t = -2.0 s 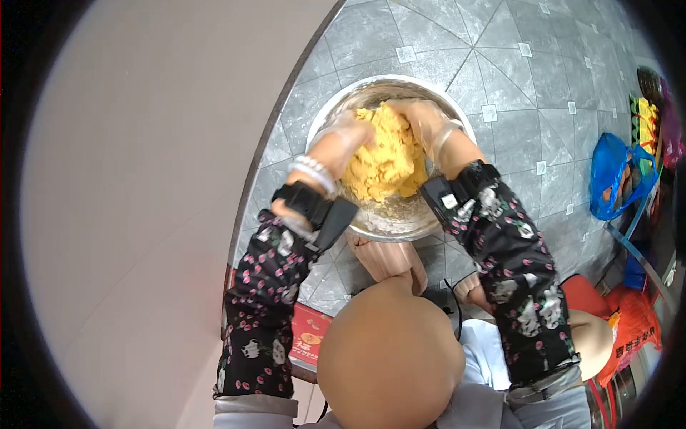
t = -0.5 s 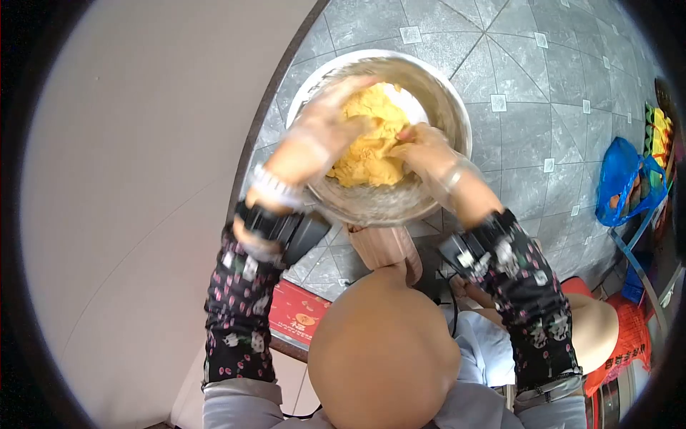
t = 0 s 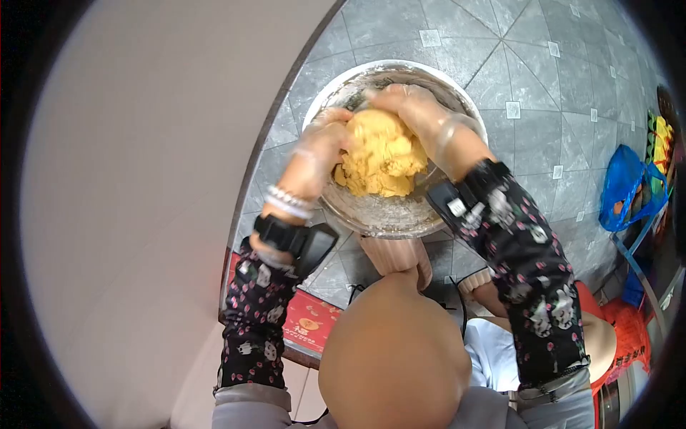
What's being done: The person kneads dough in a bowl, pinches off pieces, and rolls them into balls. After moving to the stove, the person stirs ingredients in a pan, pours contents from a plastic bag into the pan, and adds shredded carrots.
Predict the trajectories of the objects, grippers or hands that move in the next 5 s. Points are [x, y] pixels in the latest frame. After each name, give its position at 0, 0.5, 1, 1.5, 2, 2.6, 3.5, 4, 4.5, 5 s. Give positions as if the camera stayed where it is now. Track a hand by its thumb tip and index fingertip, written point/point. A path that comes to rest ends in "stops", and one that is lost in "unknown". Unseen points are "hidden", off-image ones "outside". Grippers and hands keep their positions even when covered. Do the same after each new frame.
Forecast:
large yellow dough mass: [381, 153] [388, 160] [391, 152] [392, 124] [384, 139] [389, 154] [401, 143] [392, 160] [391, 153] [382, 122]
steel mixing bowl: [394, 149] [392, 151] [391, 156] [402, 125] [392, 139] [392, 148] [415, 147] [405, 148] [399, 153] [383, 131]
left hand: [350, 135]/[358, 127] [383, 193]/[386, 177] [386, 149]/[390, 141] [367, 123]/[353, 92] [350, 136]/[353, 114] [381, 184]/[384, 177] [371, 135]/[358, 120] [389, 146]/[374, 141] [384, 179]/[390, 171] [377, 119]/[377, 116]
right hand: [367, 94]/[373, 106] [409, 205]/[403, 189] [401, 174]/[400, 162] [425, 128]/[429, 111] [389, 86]/[395, 90] [402, 190]/[399, 181] [426, 129]/[432, 115] [407, 156]/[418, 149] [418, 188]/[415, 177] [391, 148]/[395, 133]

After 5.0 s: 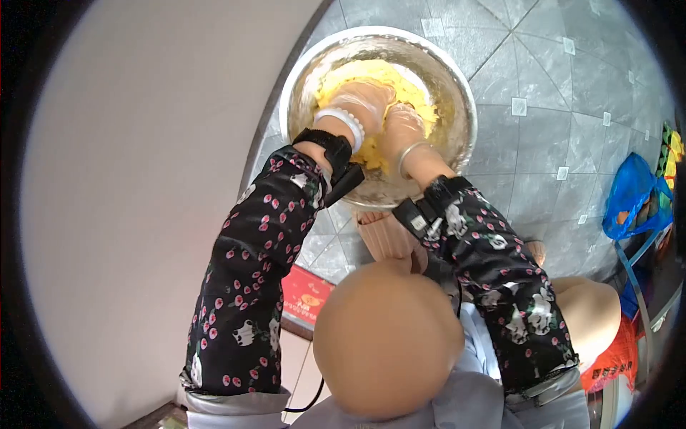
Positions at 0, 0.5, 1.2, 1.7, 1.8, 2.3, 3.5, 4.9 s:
large yellow dough mass: [377, 109] [384, 117] [362, 160] [382, 134] [382, 131] [387, 137] [400, 132] [408, 160]
steel mixing bowl: [378, 118] [387, 123] [379, 133] [384, 136] [385, 134] [388, 128] [393, 137] [406, 154]
left hand: [374, 105]/[375, 102] [358, 85]/[338, 85] [355, 164]/[349, 147] [369, 147]/[376, 133] [371, 134]/[376, 121] [359, 101]/[357, 88] [368, 155]/[369, 146] [387, 181]/[391, 178]
right hand: [383, 135]/[389, 120] [412, 73]/[421, 82] [379, 171]/[380, 153] [389, 142]/[393, 137] [390, 132]/[393, 129] [394, 97]/[400, 91] [387, 140]/[380, 130] [415, 188]/[411, 175]

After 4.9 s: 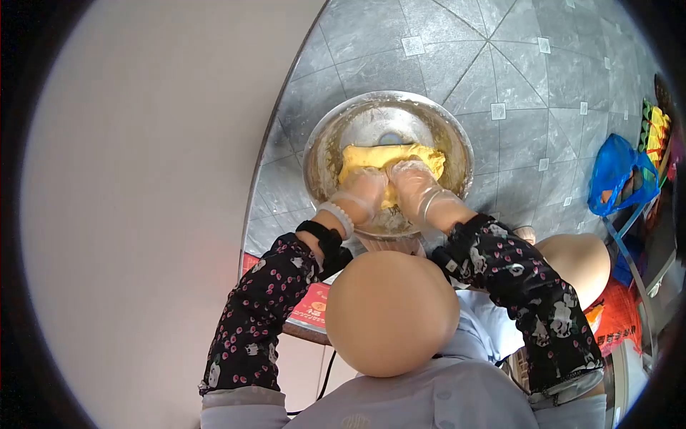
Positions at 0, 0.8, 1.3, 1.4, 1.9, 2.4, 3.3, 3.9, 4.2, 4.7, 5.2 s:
large yellow dough mass: [391, 169] [393, 151] [381, 156] [377, 155] [349, 170] [383, 177] [396, 138] [358, 175] [370, 178] [426, 191] [425, 169]
steel mixing bowl: [388, 164] [397, 156] [390, 157] [389, 155] [365, 159] [383, 167] [393, 139] [382, 159] [378, 165] [439, 184] [439, 171]
left hand: [374, 192]/[377, 188] [368, 143]/[368, 126] [350, 159]/[346, 154] [351, 157]/[346, 147] [323, 170]/[315, 149] [378, 198]/[374, 181] [390, 129]/[398, 126] [340, 183]/[323, 156] [373, 210]/[327, 144] [420, 219]/[418, 179] [416, 168]/[413, 152]
right hand: [402, 194]/[395, 183] [420, 169]/[425, 155] [379, 108]/[383, 119] [370, 118]/[382, 115] [317, 130]/[332, 123] [389, 200]/[389, 184] [403, 152]/[409, 133] [326, 163]/[337, 143] [373, 200]/[357, 185] [440, 207]/[427, 170] [436, 169]/[428, 142]

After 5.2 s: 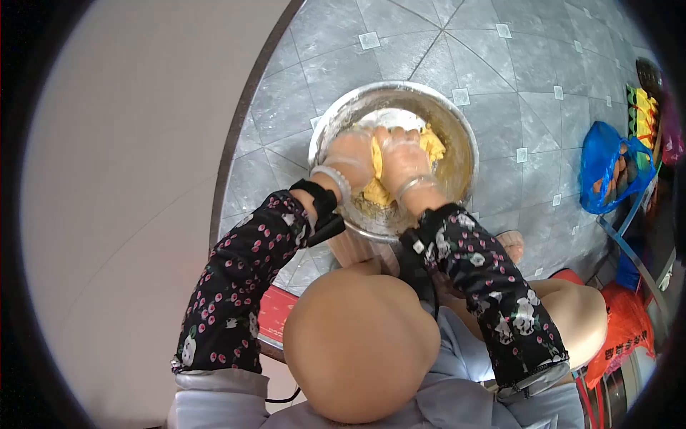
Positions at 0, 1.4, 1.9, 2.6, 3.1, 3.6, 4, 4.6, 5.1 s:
large yellow dough mass: [383, 164] [376, 137] [348, 167] [373, 165] [397, 168] stops
steel mixing bowl: [393, 162] [386, 131] [389, 142] stops
small yellow dough piece: hidden hidden hidden hidden [313, 139] [372, 137] [344, 147] [367, 144] [388, 142]
left hand: [368, 159]/[366, 144] [376, 135]/[372, 99] [315, 93]/[374, 99] [348, 122]/[350, 113] [330, 110]/[327, 130] [344, 114]/[357, 109] [323, 110]/[350, 122] [345, 120]/[371, 110] [309, 109]/[398, 130]
right hand: [390, 160]/[380, 134] [381, 145]/[386, 86] [342, 191]/[347, 119] [384, 140]/[395, 106] [386, 166]/[391, 124] [351, 135]/[364, 117] [395, 121]/[398, 97] [348, 133]/[361, 88] [357, 133]/[367, 110]

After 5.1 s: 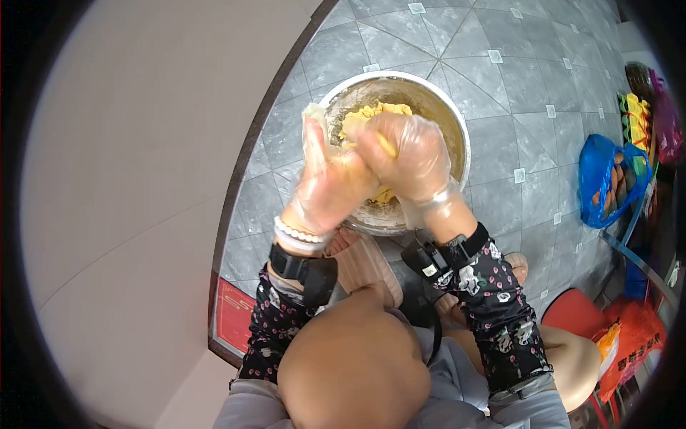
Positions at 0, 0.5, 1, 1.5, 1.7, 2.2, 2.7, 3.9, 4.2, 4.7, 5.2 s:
small yellow dough piece: [386, 145] hidden hidden hidden hidden hidden hidden hidden hidden [355, 147] [364, 142]
left hand: [314, 114]/[395, 137] [349, 106]/[376, 124] [289, 117]/[383, 125] [326, 121]/[395, 110] [307, 119]/[377, 100] [360, 123]/[420, 118] [292, 118]/[362, 98] [311, 140]/[366, 125] [337, 132]/[385, 124] [342, 139]/[353, 118] [370, 137]/[385, 132]
right hand: [358, 136]/[367, 117] [368, 111]/[379, 82] [396, 100]/[387, 124] [364, 137]/[377, 108] [348, 147]/[334, 104] [344, 152]/[329, 102] [340, 150]/[317, 101] [335, 167]/[303, 124] [318, 152]/[311, 98] [371, 164]/[376, 141] [374, 163]/[380, 148]

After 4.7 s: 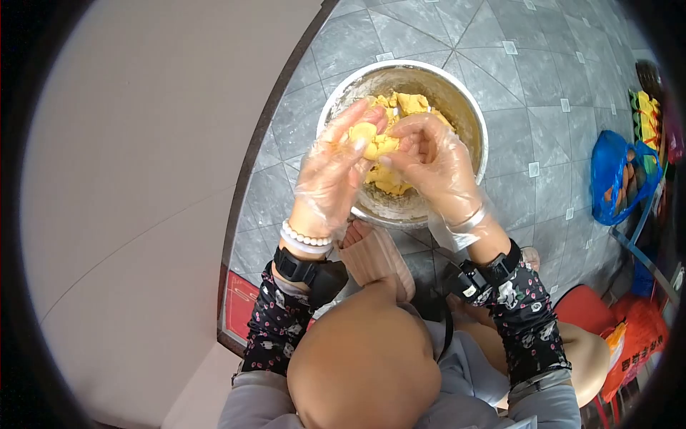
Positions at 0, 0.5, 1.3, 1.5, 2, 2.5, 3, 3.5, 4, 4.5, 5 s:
large yellow dough mass: [400, 143] [400, 143] [400, 143] [400, 143] [400, 143] [400, 143] [400, 143] [400, 143] [366, 146] [342, 143] [332, 127]
steel mixing bowl: [402, 144] [402, 144] [402, 144] [402, 144] [402, 144] [402, 144] [402, 144] [402, 144] [378, 149] [352, 161] [348, 155]
small yellow dough piece: [371, 140] [381, 135] [353, 149] hidden hidden hidden hidden hidden hidden hidden hidden
left hand: [358, 132]/[368, 109] [387, 130]/[403, 123] [347, 115]/[365, 99] [367, 116]/[388, 95] [352, 98]/[408, 95] [369, 106]/[386, 122] [319, 112]/[404, 125] [374, 160]/[351, 141] [356, 116]/[338, 109] [336, 177]/[341, 155] [337, 157]/[345, 140]
right hand: [388, 158]/[394, 133] [391, 157]/[397, 141] [405, 138]/[407, 122] [364, 123]/[369, 100] [383, 130]/[383, 119] [391, 123]/[403, 103] [389, 97]/[393, 125] [407, 158]/[410, 122] [384, 113]/[389, 101] [363, 173]/[367, 167] [358, 161]/[358, 146]

